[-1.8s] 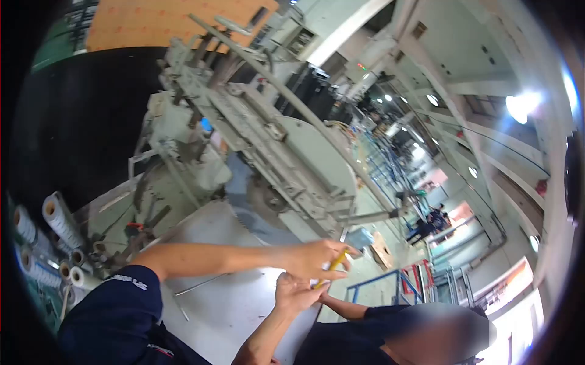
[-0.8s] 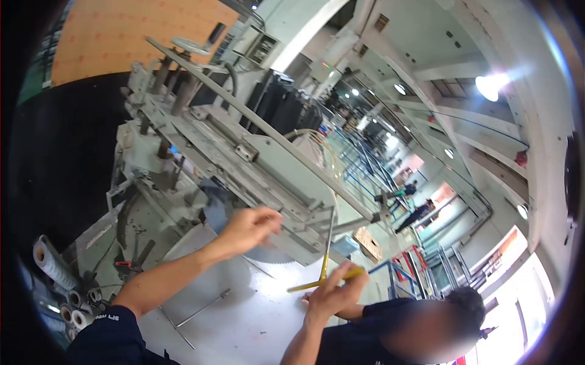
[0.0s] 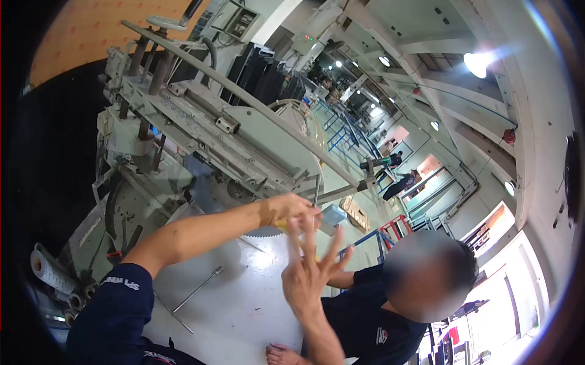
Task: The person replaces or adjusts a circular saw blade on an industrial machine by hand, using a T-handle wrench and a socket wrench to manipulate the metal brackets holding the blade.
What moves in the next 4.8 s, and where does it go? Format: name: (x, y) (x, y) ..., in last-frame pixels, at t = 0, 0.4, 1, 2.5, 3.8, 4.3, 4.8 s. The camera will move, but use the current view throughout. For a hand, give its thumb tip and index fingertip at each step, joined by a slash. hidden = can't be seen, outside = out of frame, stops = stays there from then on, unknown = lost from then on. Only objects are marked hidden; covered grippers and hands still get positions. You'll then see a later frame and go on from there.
yellow T-handle wrench: (313, 228) (314, 232) (327, 237) (318, 235) (297, 227) (325, 218) (321, 229)
left hand: (320, 209)/(320, 215) (322, 212)/(324, 218) (327, 213)/(329, 212) (321, 203)/(327, 205) (311, 191)/(322, 198) (327, 200)/(326, 205) (321, 205)/(328, 209)
right hand: (302, 249)/(331, 227) (314, 260)/(312, 248) (328, 249)/(346, 235) (306, 263)/(330, 253) (324, 274)/(294, 258) (329, 260)/(330, 242) (338, 293)/(342, 279)

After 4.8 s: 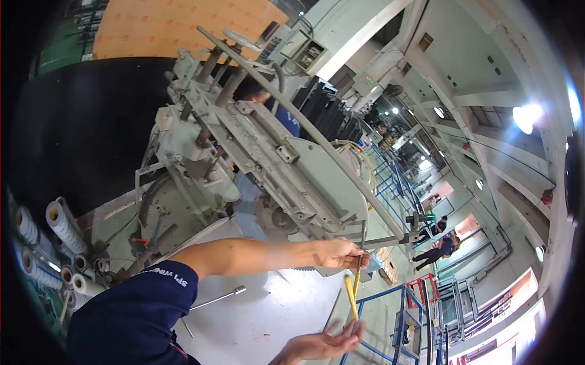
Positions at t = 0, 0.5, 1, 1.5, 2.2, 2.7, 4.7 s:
yellow T-handle wrench: (357, 274) (353, 271) (341, 272) (339, 281) (350, 277) (348, 281) outside
left hand: (363, 251)/(368, 256) (364, 253)/(366, 258) (360, 244)/(369, 252) (385, 285)/(399, 259) (348, 289)/(351, 268) (328, 324)/(355, 305) (260, 343)/(262, 335)
right hand: (358, 337)/(365, 325) (323, 302)/(356, 290) (348, 306)/(334, 289) (333, 283)/(332, 291) (351, 261)/(347, 250) (361, 258)/(355, 250) outside

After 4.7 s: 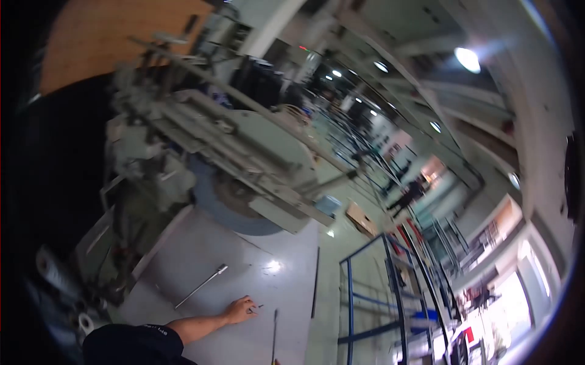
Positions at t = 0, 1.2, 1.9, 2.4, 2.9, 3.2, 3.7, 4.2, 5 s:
yellow T-handle wrench: (274, 345) (216, 151) (210, 123) (209, 128) (217, 118) (215, 130) (226, 134) (247, 126) (236, 138)
small dark bolt: (259, 307) hidden (246, 311) stops
left hand: (256, 316)/(255, 308) (125, 338)/(136, 324) (200, 183)/(213, 154) (196, 96)/(198, 102) (232, 114)/(235, 122) (231, 126)/(234, 132) (240, 126)/(242, 134) (249, 119)/(255, 121) (241, 124)/(244, 128)
right hand: outside/(277, 361) (214, 154)/(219, 150) (218, 129)/(222, 121) (207, 150)/(226, 130) (205, 103)/(234, 92) (193, 147)/(182, 130) (208, 135)/(219, 118) (244, 132)/(264, 139) (235, 149)/(262, 160)

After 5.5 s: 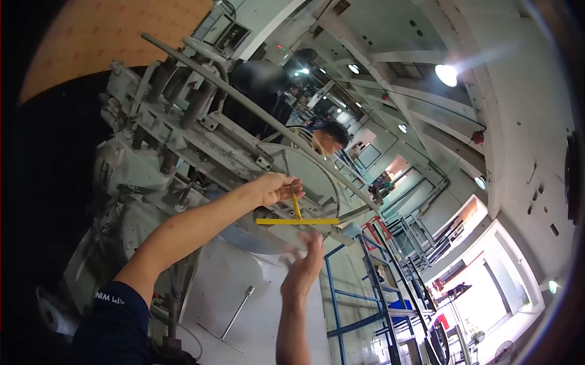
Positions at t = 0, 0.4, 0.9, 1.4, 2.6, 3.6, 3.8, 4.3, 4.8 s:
yellow T-handle wrench: (295, 203) (296, 203) (291, 199) (275, 193) (262, 189) (265, 192) (283, 197) (281, 198) (272, 191)
left hand: (292, 175)/(297, 180) (292, 174)/(297, 177) (288, 168)/(295, 174) (282, 152)/(281, 153) (265, 207)/(274, 215) (250, 194)/(257, 167) (271, 200)/(274, 172) (288, 215)/(300, 216) (278, 209)/(280, 196)
right hand: (315, 236)/(308, 229) (296, 242)/(294, 235) (300, 238)/(287, 230) (298, 201)/(278, 194) (286, 187)/(267, 182) (281, 169)/(275, 174) (291, 171)/(285, 175) (282, 169)/(280, 171) (285, 170)/(280, 166)

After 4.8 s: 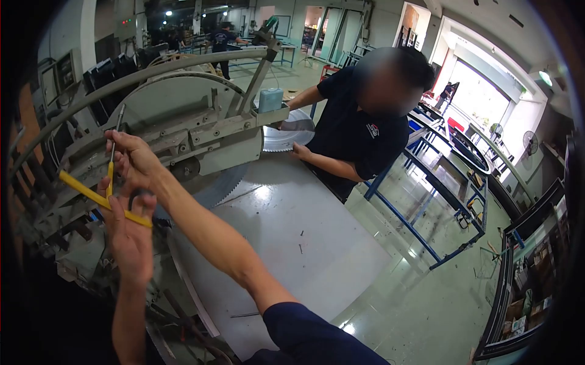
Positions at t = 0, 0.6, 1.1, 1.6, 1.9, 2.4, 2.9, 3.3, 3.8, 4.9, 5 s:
yellow T-handle wrench: (111, 172) (119, 168) (128, 169) (127, 170) (107, 171) (126, 163) (116, 162) (101, 174) (105, 178) (103, 166) (82, 168)
left hand: (108, 196)/(112, 172) (132, 193)/(124, 158) (127, 196)/(131, 185) (118, 189)/(94, 164) (153, 209)/(152, 189) (114, 199)/(127, 167) (123, 178)/(106, 149) (87, 209)/(100, 180) (99, 199)/(77, 180) (127, 196)/(100, 199) (125, 221)/(87, 208)
right hand: (115, 131)/(109, 135) (120, 127)/(115, 132) (163, 156)/(137, 173) (156, 176)/(163, 199) (85, 176)/(79, 161) (118, 201)/(114, 163) (161, 218)/(172, 188) (145, 185)/(141, 167) (141, 187)/(139, 209) (84, 178)/(94, 141) (91, 194)/(77, 176)

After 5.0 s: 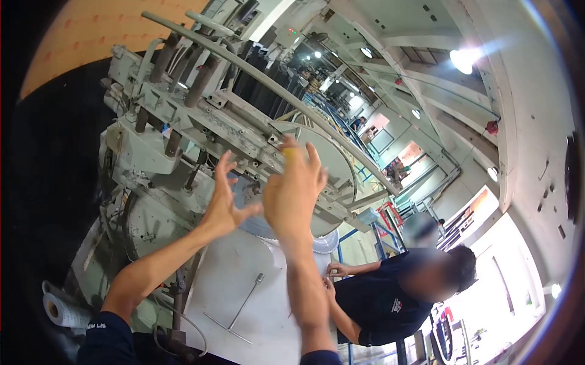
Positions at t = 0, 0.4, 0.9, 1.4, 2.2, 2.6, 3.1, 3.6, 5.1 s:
yellow T-handle wrench: (292, 155) (299, 176) (326, 175) (308, 176) (275, 171) (286, 168) (289, 162) (297, 168) (292, 140)
left hand: (255, 202)/(229, 157) (278, 169)/(302, 144) (301, 182)/(312, 163) (320, 184)/(336, 162) (280, 204)/(278, 181) (291, 211)/(312, 192) (274, 227)/(320, 206) (312, 190)/(312, 178) (295, 160)/(295, 134)
right hand: (276, 173)/(282, 153) (277, 172)/(283, 178) (351, 178)/(383, 181) (294, 161)/(342, 128) (297, 235)/(292, 233) (315, 219)/(306, 216) (314, 216)/(305, 213) (317, 212)/(305, 206) (315, 213)/(307, 210)

